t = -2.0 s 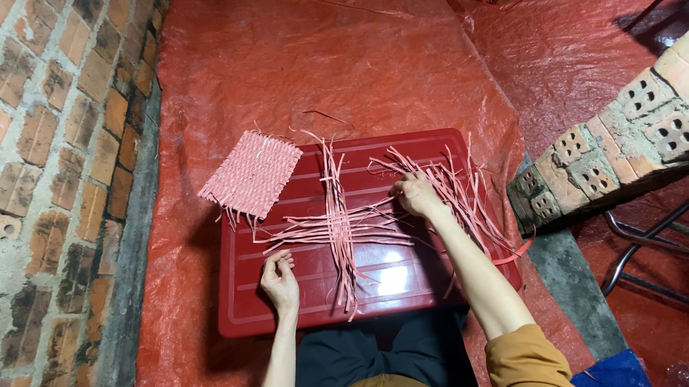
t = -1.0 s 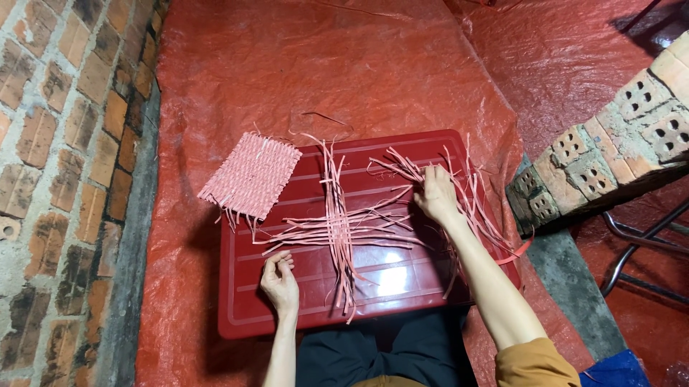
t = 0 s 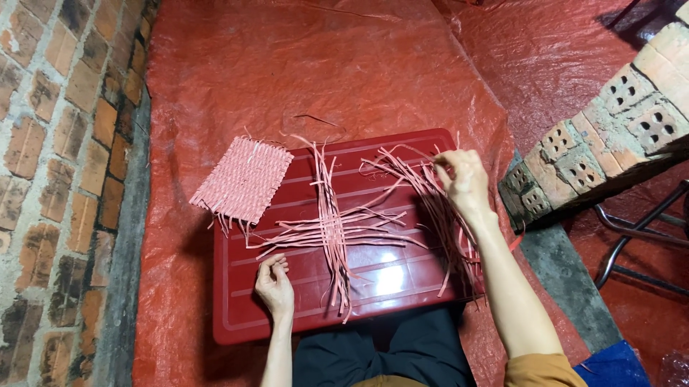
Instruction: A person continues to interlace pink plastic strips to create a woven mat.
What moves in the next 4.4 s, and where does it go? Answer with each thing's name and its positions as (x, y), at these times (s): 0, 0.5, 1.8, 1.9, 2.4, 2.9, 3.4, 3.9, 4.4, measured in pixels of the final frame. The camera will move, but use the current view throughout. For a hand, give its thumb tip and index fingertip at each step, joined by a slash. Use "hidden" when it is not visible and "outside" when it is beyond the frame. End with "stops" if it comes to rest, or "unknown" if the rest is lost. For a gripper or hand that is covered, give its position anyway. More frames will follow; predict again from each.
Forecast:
loose pink plastic strip: (434, 160) (447, 198) hidden hidden hidden hidden hidden hidden hidden
left hand: (275, 265)/(281, 257) (274, 266)/(280, 257) (326, 240)/(329, 221) (326, 240)/(329, 221) (326, 241)/(330, 222) (330, 242)/(330, 220) (330, 241)/(330, 221) (330, 239)/(331, 222) (326, 234)/(331, 225)
right hand: (438, 169)/(436, 164) (445, 201)/(448, 197) (346, 239)/(339, 217) (347, 239)/(339, 217) (351, 235)/(343, 220) (355, 235)/(346, 219) (352, 230)/(346, 220) (352, 228)/(345, 219) (350, 223)/(347, 222)

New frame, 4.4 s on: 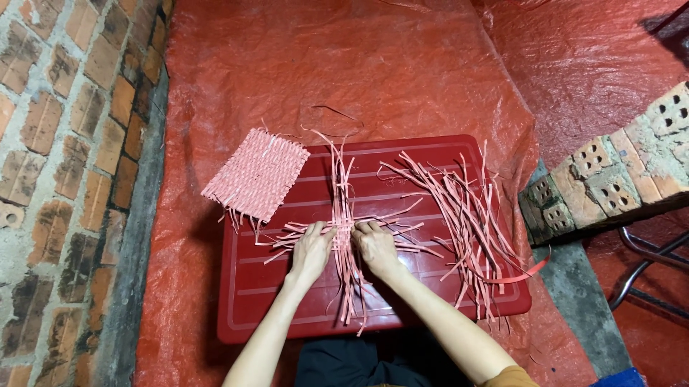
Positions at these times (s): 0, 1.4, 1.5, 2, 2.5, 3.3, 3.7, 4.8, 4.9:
left hand: (329, 245)/(335, 235) (322, 238)/(333, 219) (322, 238)/(332, 219) (326, 235)/(339, 217) stops
right hand: (355, 237)/(353, 235) (361, 229)/(349, 208) (361, 231)/(351, 207) (361, 231)/(352, 216) (359, 230)/(351, 218) stops

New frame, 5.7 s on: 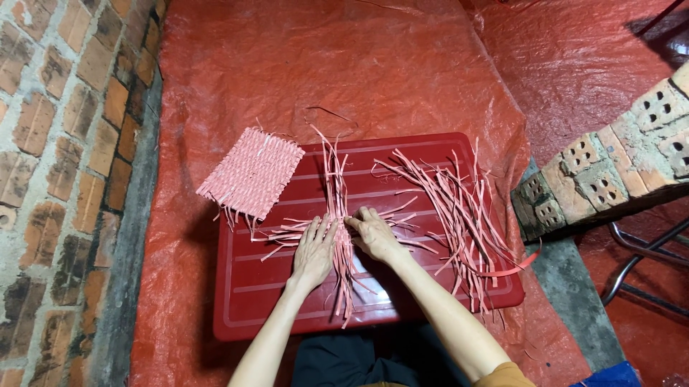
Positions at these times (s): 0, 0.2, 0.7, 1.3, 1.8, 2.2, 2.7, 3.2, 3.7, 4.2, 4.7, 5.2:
left hand: (333, 245)/(337, 223) (334, 246)/(338, 223) (336, 245)/(335, 220) (336, 243)/(335, 220) (336, 244)/(336, 222) (338, 243)/(336, 221) (330, 244)/(337, 225) (333, 243)/(338, 224) (330, 239)/(337, 221) (330, 238)/(338, 221) (338, 233)/(337, 220) (338, 231)/(338, 222)
right hand: (354, 242)/(347, 224) (355, 243)/(347, 224) (356, 238)/(347, 221) (355, 245)/(349, 223) (354, 245)/(349, 223) (353, 248)/(349, 221) (358, 231)/(352, 223) (359, 233)/(353, 220) (359, 233)/(353, 219) (359, 232)/(353, 219) (358, 223)/(353, 218) (358, 223)/(354, 225)

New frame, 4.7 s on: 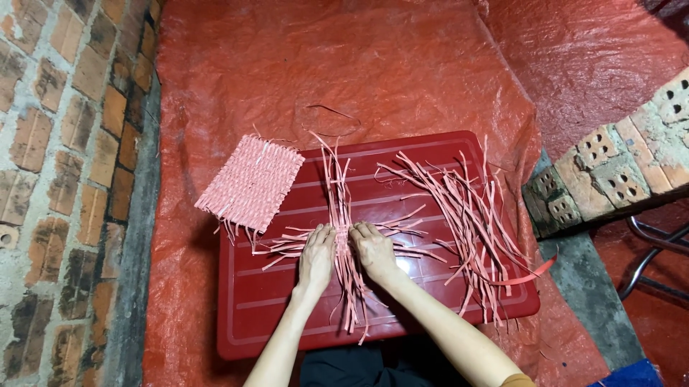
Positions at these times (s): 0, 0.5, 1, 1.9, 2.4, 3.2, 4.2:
left hand: (335, 246)/(334, 232) (336, 243)/(336, 233) (337, 241)/(336, 231) (331, 237)/(334, 228) (332, 232)/(332, 219) (330, 232)/(333, 224) (332, 244)/(332, 221)
right hand: (355, 237)/(350, 232) (354, 237)/(351, 238) (355, 236)/(351, 231) (351, 232)/(344, 225) (350, 229)/(341, 219) (352, 229)/(343, 220) (353, 243)/(345, 226)

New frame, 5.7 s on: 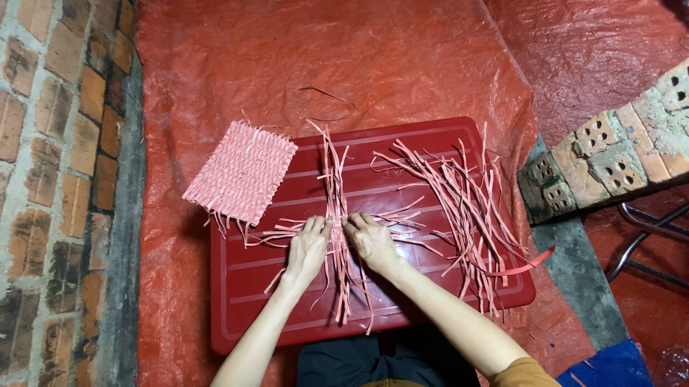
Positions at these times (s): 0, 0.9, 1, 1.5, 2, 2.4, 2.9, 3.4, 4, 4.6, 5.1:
left hand: (321, 236)/(331, 223) (324, 245)/(328, 218) (325, 245)/(329, 220) (325, 242)/(330, 221) (328, 241)/(330, 220) (327, 238)/(330, 220) (322, 249)/(331, 217) (325, 245)/(330, 219) (328, 244)/(331, 217) stops

